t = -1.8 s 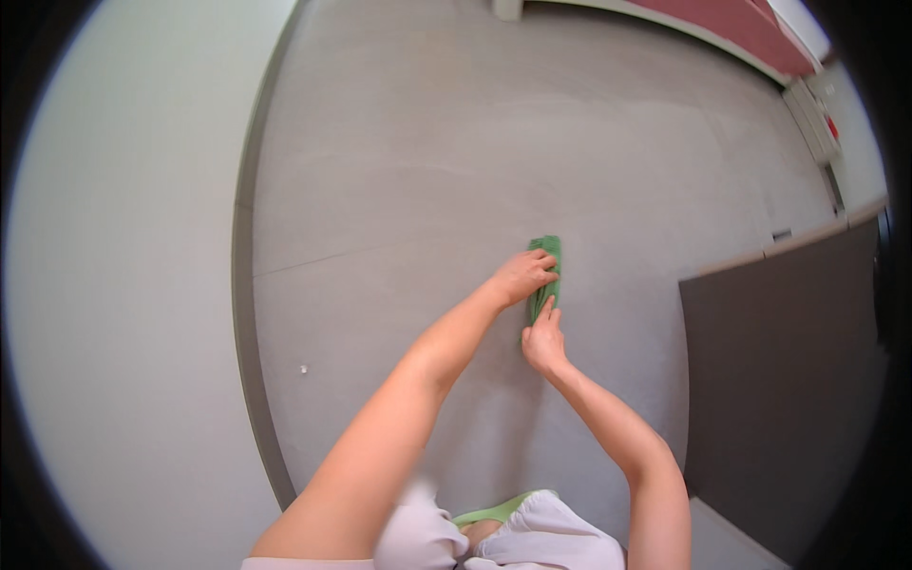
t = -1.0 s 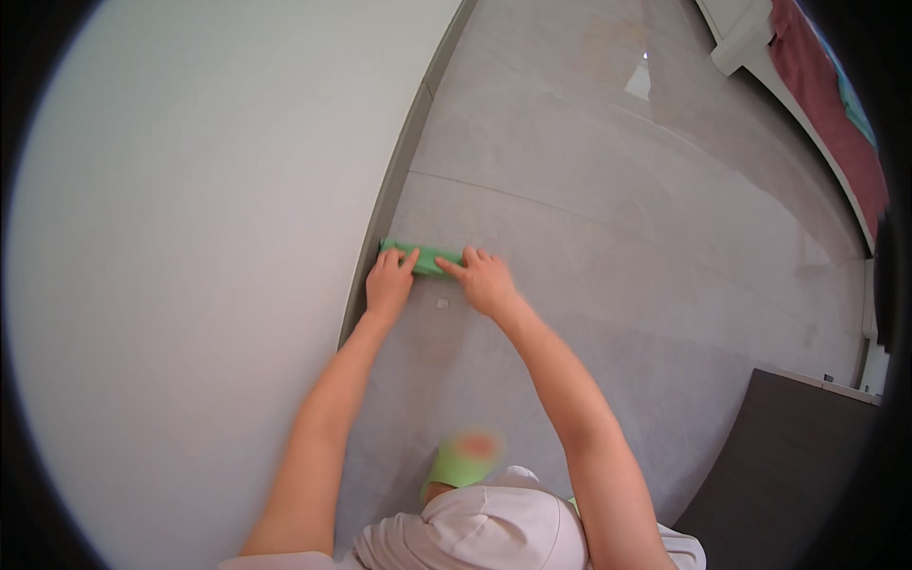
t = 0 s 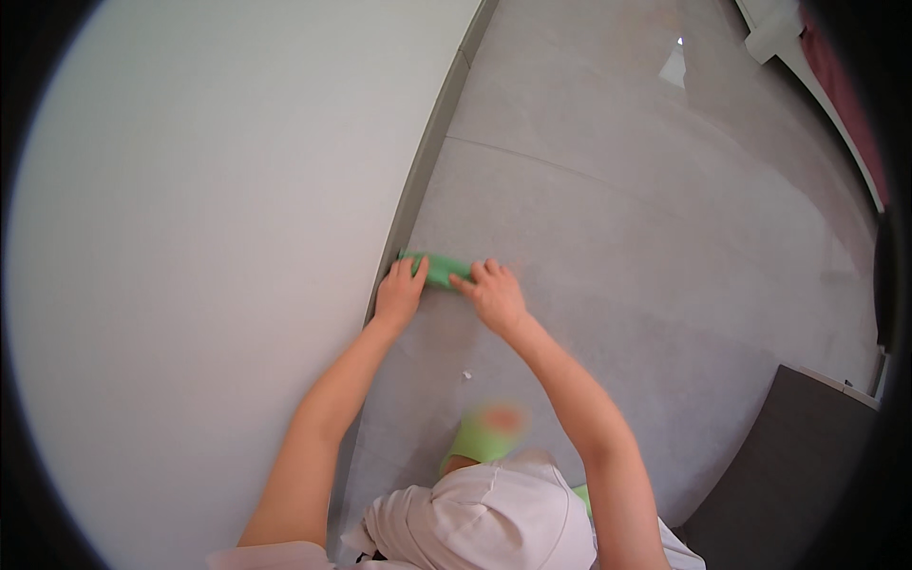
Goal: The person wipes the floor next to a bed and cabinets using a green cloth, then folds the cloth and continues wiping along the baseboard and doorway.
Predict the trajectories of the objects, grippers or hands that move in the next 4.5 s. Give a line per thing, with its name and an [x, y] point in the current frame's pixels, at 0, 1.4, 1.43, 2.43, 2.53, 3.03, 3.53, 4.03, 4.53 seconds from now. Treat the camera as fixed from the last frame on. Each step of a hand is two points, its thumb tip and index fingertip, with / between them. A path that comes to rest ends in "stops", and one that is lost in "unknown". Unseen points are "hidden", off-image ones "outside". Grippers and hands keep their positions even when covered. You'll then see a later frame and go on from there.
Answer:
green cloth: [442, 271] [644, 420] [643, 414] [635, 457] [615, 495] [614, 541] [638, 515] outside [573, 566]
left hand: [413, 281]/[423, 260] [613, 423]/[642, 418] [612, 414]/[640, 410] [597, 455]/[628, 450] [580, 493]/[610, 489] [592, 533]/[609, 534] [610, 520]/[629, 515] [580, 561]/[589, 566] [581, 551]/[585, 553]
right hand: [476, 293]/[453, 281] [661, 424]/[663, 419] [660, 416]/[662, 411] [647, 472]/[648, 460] [626, 506]/[628, 495] [620, 551]/[626, 543] [643, 517]/[649, 514] outside outside

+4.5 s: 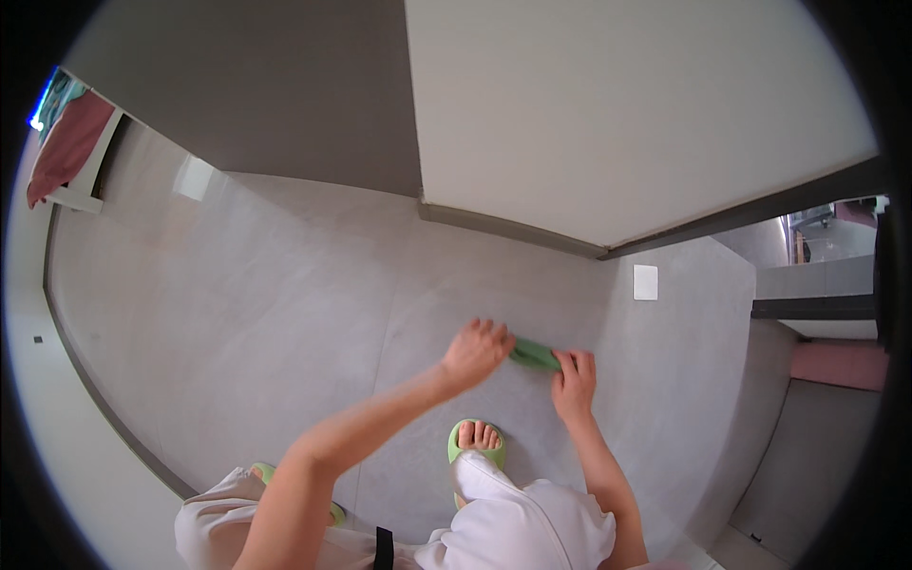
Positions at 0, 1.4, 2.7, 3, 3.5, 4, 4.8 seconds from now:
green cloth: [534, 355] [365, 300] [284, 504] [371, 554] [270, 489] [383, 559] [268, 455]
left hand: [492, 354]/[505, 342] [359, 304]/[356, 293] [286, 519]/[281, 513] [380, 562]/[369, 559] [273, 506]/[267, 501] [399, 569]/[384, 566] [284, 479]/[268, 465]
right hand: [561, 373]/[555, 355] [406, 330]/[382, 300] [297, 495]/[281, 502] [373, 538]/[362, 548] [278, 472]/[264, 478] [377, 543]/[370, 549] [276, 433]/[267, 446]

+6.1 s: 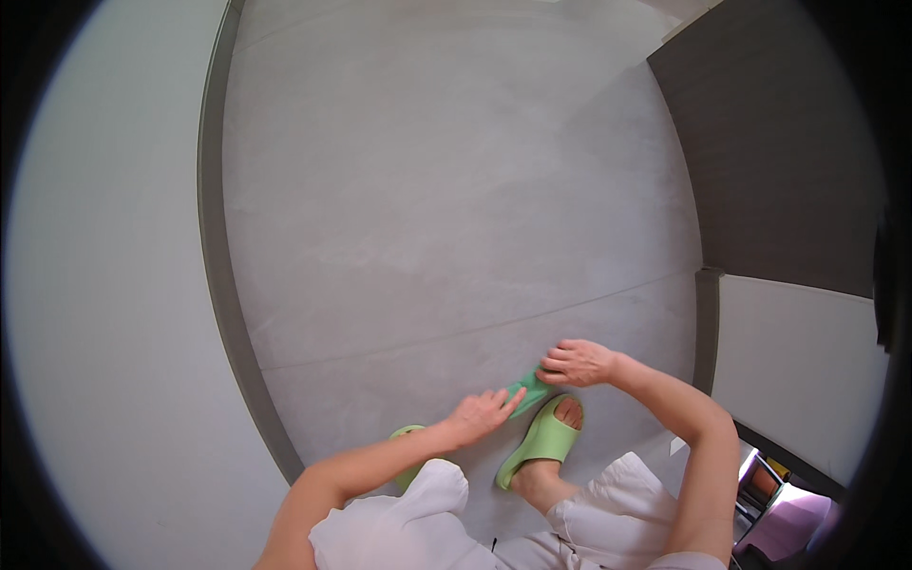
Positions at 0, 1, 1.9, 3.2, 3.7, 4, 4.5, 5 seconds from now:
green cloth: [529, 390] [590, 347] [609, 327] [655, 412] [662, 456] [668, 405] [691, 427] [685, 444]
left hand: [494, 408]/[523, 382] [551, 361]/[576, 344] [571, 350]/[594, 327] [623, 430]/[644, 416] [633, 462]/[651, 453] [639, 420]/[658, 406] [664, 439]/[683, 427] [660, 456]/[675, 448]
right hand: [558, 370]/[539, 368] [607, 334]/[604, 327] [621, 331]/[618, 317] [660, 417]/[666, 409] [671, 461]/[675, 456] [675, 412]/[679, 406] [696, 426]/[700, 422] [690, 443]/[694, 441]

